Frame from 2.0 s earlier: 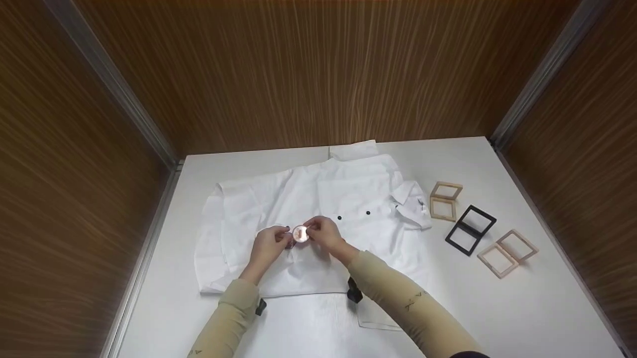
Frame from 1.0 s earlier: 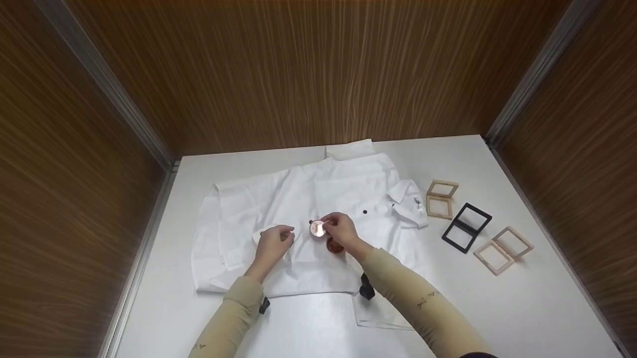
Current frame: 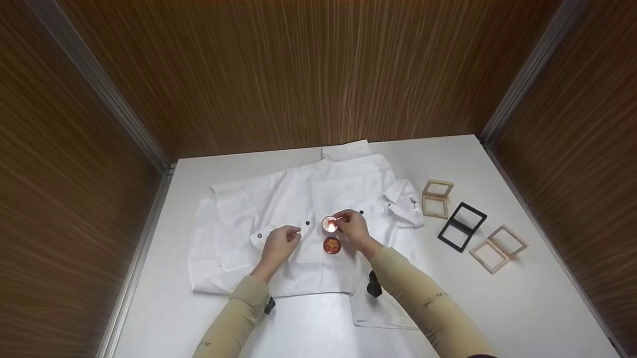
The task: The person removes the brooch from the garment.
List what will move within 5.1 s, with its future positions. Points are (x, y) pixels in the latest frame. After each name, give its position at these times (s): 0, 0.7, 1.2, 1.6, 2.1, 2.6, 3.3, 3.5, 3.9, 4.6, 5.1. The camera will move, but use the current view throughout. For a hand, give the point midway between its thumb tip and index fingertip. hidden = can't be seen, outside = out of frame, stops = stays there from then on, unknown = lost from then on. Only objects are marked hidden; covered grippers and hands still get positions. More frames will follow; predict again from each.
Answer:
white round brooch with red flower: (330, 224) (343, 223) (350, 221) (355, 219) (362, 219) (369, 217) (377, 215) (379, 214) (384, 213) (395, 209) (403, 209)
left hand: (305, 230) (312, 232) (316, 232) (319, 232) (326, 231) (329, 233) (338, 236) (340, 236) (345, 235) (347, 233) (358, 234)
right hand: (341, 219) (353, 217) (361, 216) (366, 215) (373, 214) (379, 213) (388, 210) (390, 210) (396, 209) (407, 204) (415, 204)

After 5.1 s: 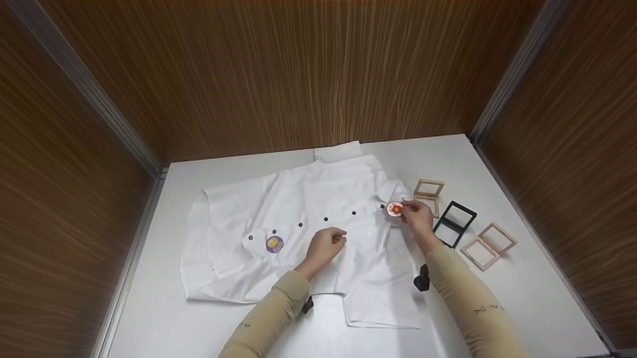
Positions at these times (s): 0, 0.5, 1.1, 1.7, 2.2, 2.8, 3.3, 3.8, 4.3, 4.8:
white round brooch with red flower: (395, 209) (403, 210) (412, 210) (417, 208) (422, 209) (425, 207) stops
left hand: (350, 234) (360, 238) (368, 243) (373, 245) (380, 248) (381, 250) (385, 249) (384, 251) (381, 250) (375, 248)
right hand: (406, 204) (414, 205) (423, 207) (429, 206) (434, 208) (438, 207) stops

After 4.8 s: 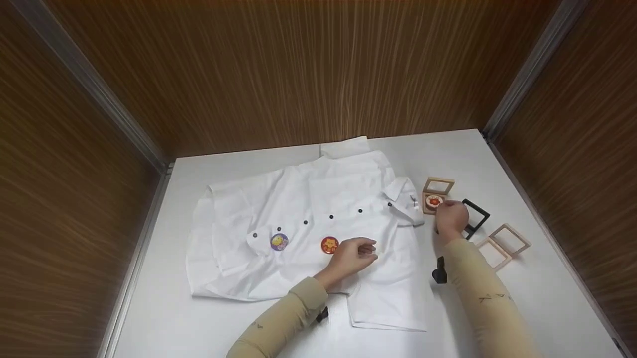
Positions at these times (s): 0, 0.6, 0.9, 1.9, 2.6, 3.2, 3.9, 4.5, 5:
left hand: (381, 248) (378, 245) (371, 242) (356, 241) (348, 240) (339, 242) (325, 240) (316, 238) (309, 235)
right hand: (450, 203) (451, 203) (450, 201) (440, 199) (427, 202) (420, 201) (407, 200) (396, 202) (386, 203)

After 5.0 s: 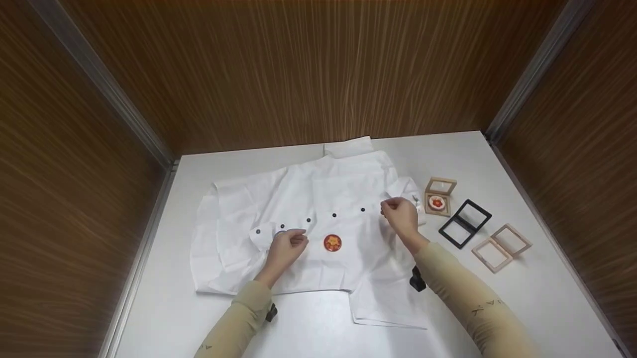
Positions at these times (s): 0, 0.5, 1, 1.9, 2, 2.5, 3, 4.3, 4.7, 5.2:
left hand: (312, 233) (305, 230) (295, 229) (282, 226) (281, 226) (277, 225) (277, 227) (281, 228) stops
right hand: (388, 202) (375, 203) (363, 206) (341, 213) (339, 214) (329, 213) (317, 216) (300, 228) stops

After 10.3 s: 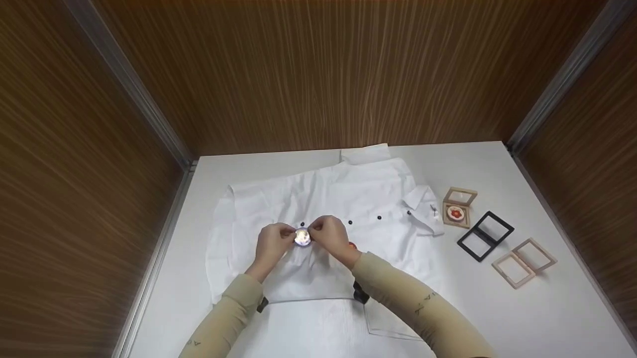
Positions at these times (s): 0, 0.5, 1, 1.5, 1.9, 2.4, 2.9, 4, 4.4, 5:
purple and yellow round brooch: (303, 237) (303, 237) (304, 237) (304, 236) (303, 235) (304, 234) (303, 227) (303, 221) stops
right hand: (316, 228) (317, 228) (317, 229) (316, 230) (316, 230) (315, 229) (314, 224) (315, 220) (317, 220) (316, 215)

